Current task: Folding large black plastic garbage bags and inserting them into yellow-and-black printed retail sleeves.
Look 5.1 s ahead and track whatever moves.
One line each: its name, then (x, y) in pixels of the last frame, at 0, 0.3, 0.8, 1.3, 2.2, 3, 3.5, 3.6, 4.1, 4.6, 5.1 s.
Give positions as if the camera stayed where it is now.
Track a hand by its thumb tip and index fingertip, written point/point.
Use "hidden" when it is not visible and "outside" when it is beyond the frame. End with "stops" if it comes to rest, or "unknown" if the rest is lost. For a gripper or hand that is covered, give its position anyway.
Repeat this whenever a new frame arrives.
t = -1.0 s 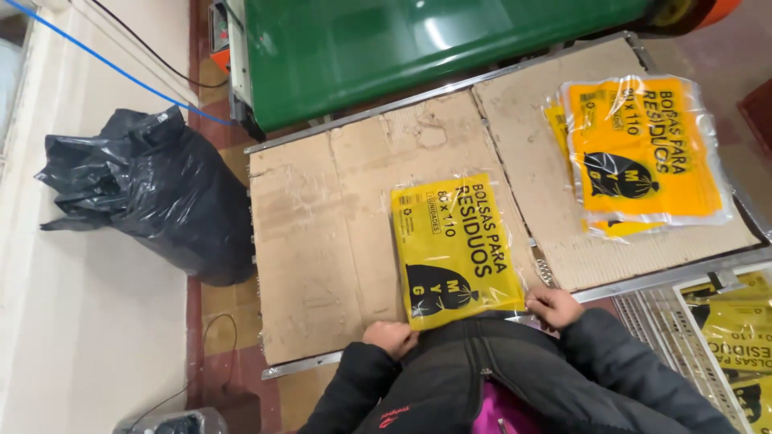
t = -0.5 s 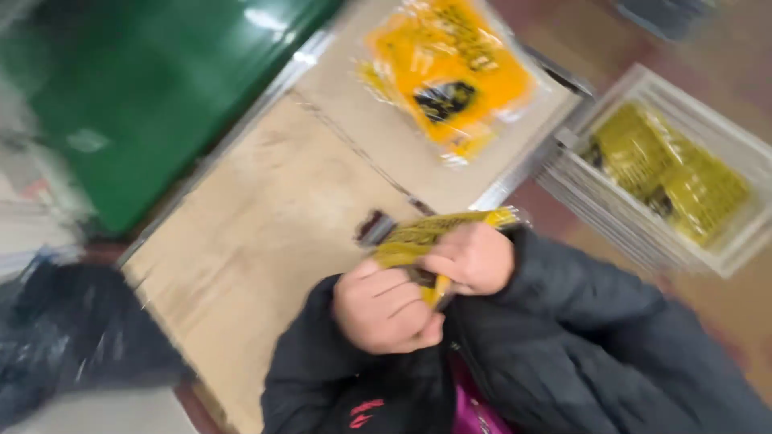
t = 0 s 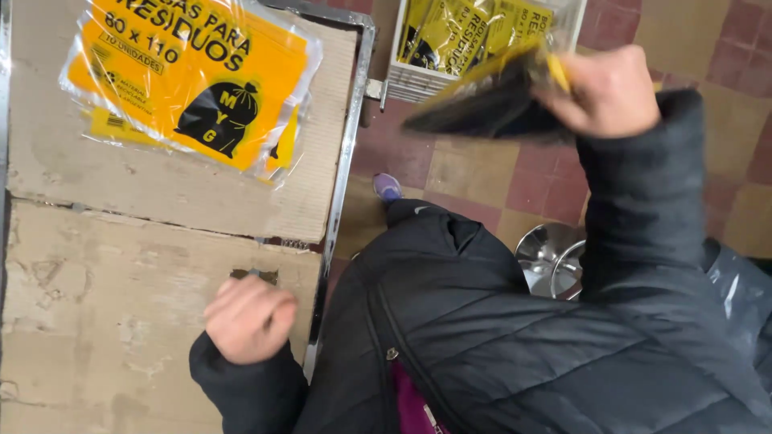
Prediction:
filled yellow-and-black garbage bag pack: (495, 96) (465, 60) (271, 251) stops
large flat black garbage bags: hidden hidden hidden hidden hidden (13, 379) (279, 282) (271, 278) (241, 301) (245, 252) (218, 316)
left hand: (299, 296)/(289, 299) (268, 286)/(266, 293) (270, 333)/(271, 335) (223, 328)/(226, 328) (14, 326)/(29, 314) (68, 402)/(56, 390) outside outside (214, 433)/(205, 430) (290, 409)/(281, 417) outside
right hand: (533, 100)/(547, 91) (473, 87)/(476, 85) (311, 232)/(327, 215) (268, 223)/(257, 215) (256, 221)/(264, 215) (168, 170)/(187, 192) (241, 170)/(228, 156) (261, 176)/(237, 153) (274, 167)/(277, 158) (287, 149)/(292, 138) (335, 121)/(326, 126)

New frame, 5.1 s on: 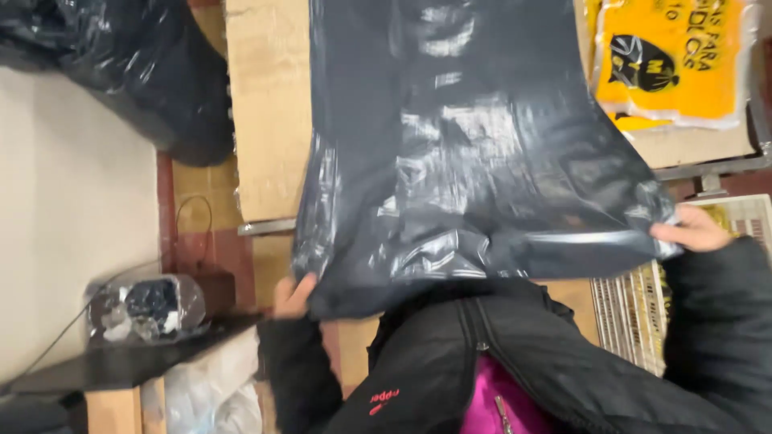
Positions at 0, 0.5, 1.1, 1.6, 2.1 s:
large flat black garbage bags: (458, 145) (461, 64) (433, 63) (428, 99) (410, 104)
left hand: (311, 274)/(316, 277) (269, 60)/(293, 55) (312, 174)/(304, 179) (392, 191)/(382, 166) (376, 76)/(357, 43)
right hand: (655, 229)/(642, 220) outside (570, 156)/(577, 152) (484, 197)/(481, 164) outside

